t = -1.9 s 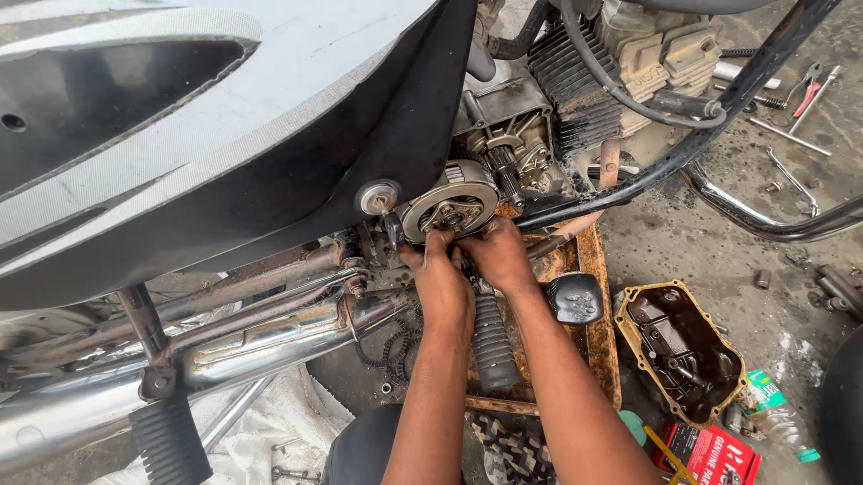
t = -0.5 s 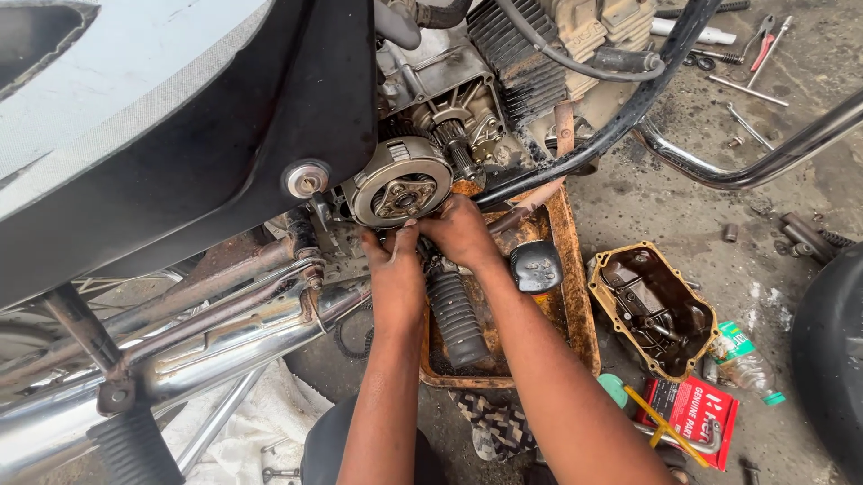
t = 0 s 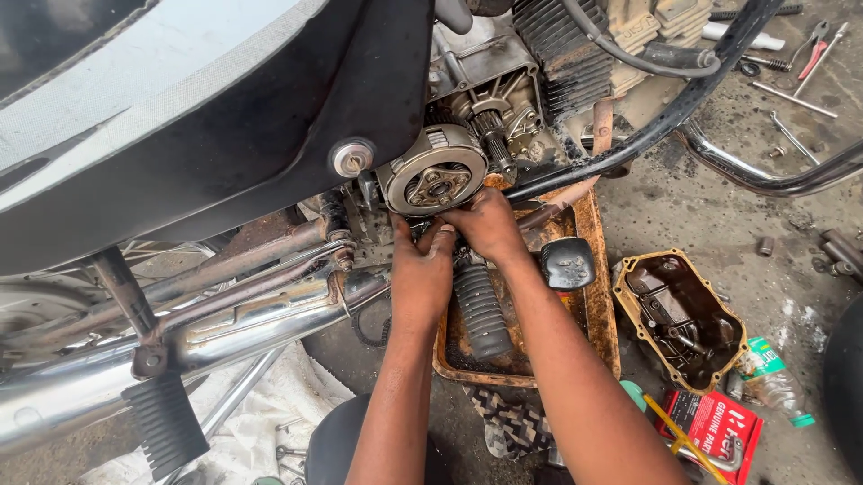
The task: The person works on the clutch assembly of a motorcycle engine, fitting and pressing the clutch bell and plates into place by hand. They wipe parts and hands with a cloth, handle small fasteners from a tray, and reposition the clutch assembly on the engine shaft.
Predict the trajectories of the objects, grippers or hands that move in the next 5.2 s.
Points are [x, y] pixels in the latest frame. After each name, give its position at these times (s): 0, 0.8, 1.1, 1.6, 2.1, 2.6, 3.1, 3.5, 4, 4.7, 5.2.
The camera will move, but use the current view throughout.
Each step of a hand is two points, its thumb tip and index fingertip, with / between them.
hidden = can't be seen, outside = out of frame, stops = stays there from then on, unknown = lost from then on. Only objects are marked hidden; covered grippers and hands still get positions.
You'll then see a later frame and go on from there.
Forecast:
left hand: [446, 230]/[394, 217] [457, 217]/[391, 205] [457, 218]/[390, 210] [454, 209]/[385, 211] [450, 209]/[387, 207] [458, 220]/[389, 207] [459, 220]/[389, 221] [457, 213]/[389, 222] [462, 216]/[394, 205] [453, 215]/[407, 201] [460, 211]/[407, 197]
right hand: [444, 215]/[439, 202] [451, 212]/[449, 208] [456, 215]/[462, 219] [449, 214]/[449, 214] [451, 216]/[451, 219] [448, 216]/[448, 210] [448, 218]/[446, 216] [450, 216]/[444, 214] [456, 215]/[450, 208] [451, 212]/[452, 202] [456, 212]/[452, 202]

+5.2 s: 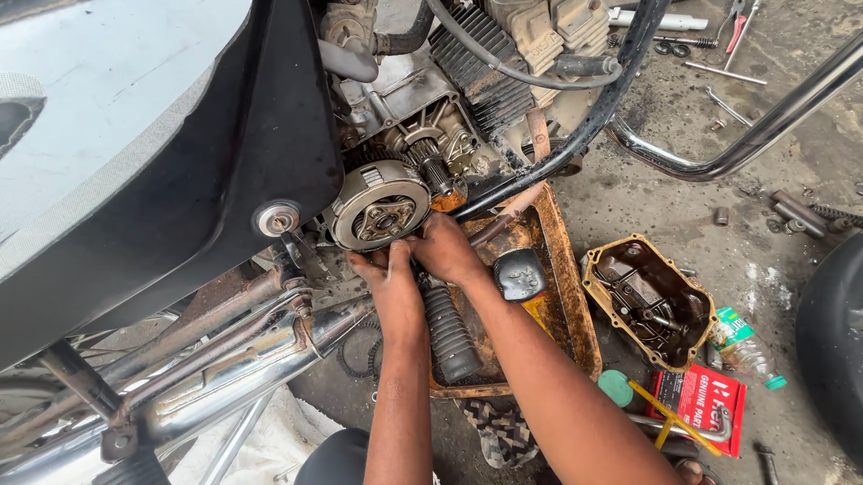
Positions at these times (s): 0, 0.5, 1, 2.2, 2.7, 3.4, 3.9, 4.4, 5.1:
left hand: [401, 241]/[352, 235] [397, 240]/[345, 236] [408, 247]/[339, 247] [404, 246]/[342, 238] [405, 245]/[345, 234] [404, 243]/[344, 235] [409, 240]/[341, 243] stops

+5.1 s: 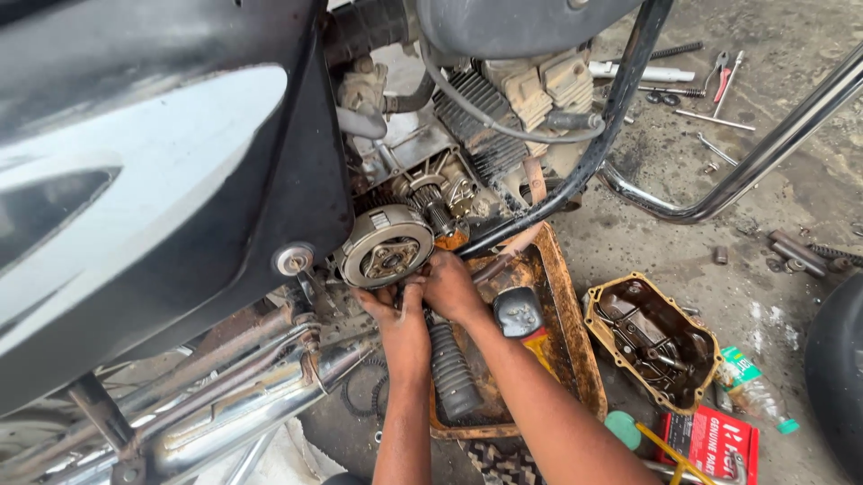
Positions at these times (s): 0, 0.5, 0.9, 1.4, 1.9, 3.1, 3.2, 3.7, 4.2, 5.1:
left hand: [416, 281]/[349, 281] [416, 278]/[351, 286] [420, 279]/[352, 285] [420, 279]/[353, 288] [394, 270]/[355, 284] [394, 263]/[354, 281] stops

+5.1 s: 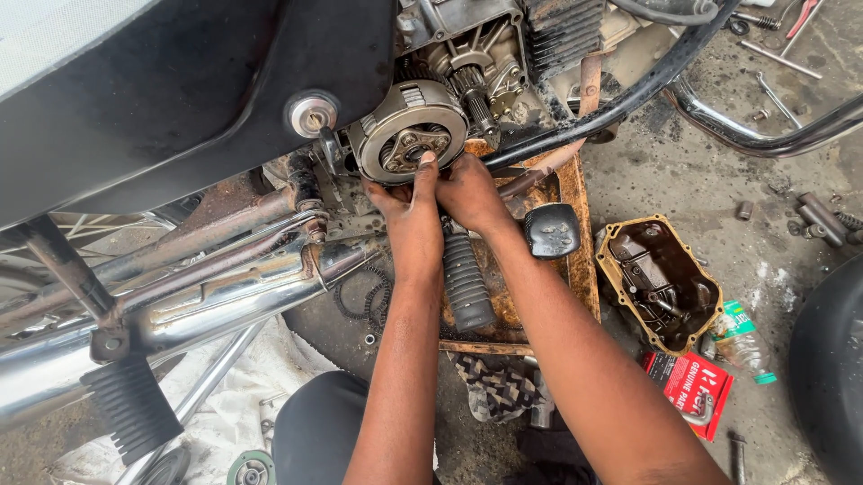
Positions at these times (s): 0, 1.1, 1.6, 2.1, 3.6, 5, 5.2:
left hand: [429, 161]/[363, 168] [416, 157]/[361, 164] [430, 169]/[360, 167] [425, 160]/[364, 178] [421, 156]/[376, 182] [424, 162]/[373, 184] [423, 162]/[374, 177]

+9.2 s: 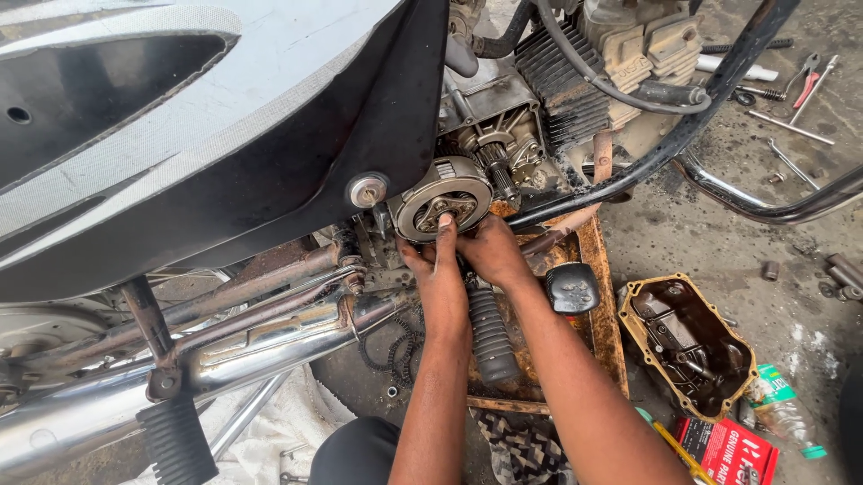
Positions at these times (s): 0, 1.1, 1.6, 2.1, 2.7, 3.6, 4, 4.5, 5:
left hand: [447, 221]/[398, 231] [427, 262]/[393, 250] [453, 291]/[446, 280] [426, 248]/[402, 248] [422, 241]/[434, 242] [418, 239]/[425, 243] [431, 252]/[425, 244] [436, 246]/[427, 236] [428, 249]/[415, 230]
right hand: [449, 236]/[451, 229] [451, 237]/[452, 226] [451, 238]/[453, 231] [451, 238]/[452, 234] [450, 241]/[449, 234] [453, 240]/[454, 240] [447, 240]/[451, 240] [448, 243]/[450, 237] [450, 237]/[462, 247]

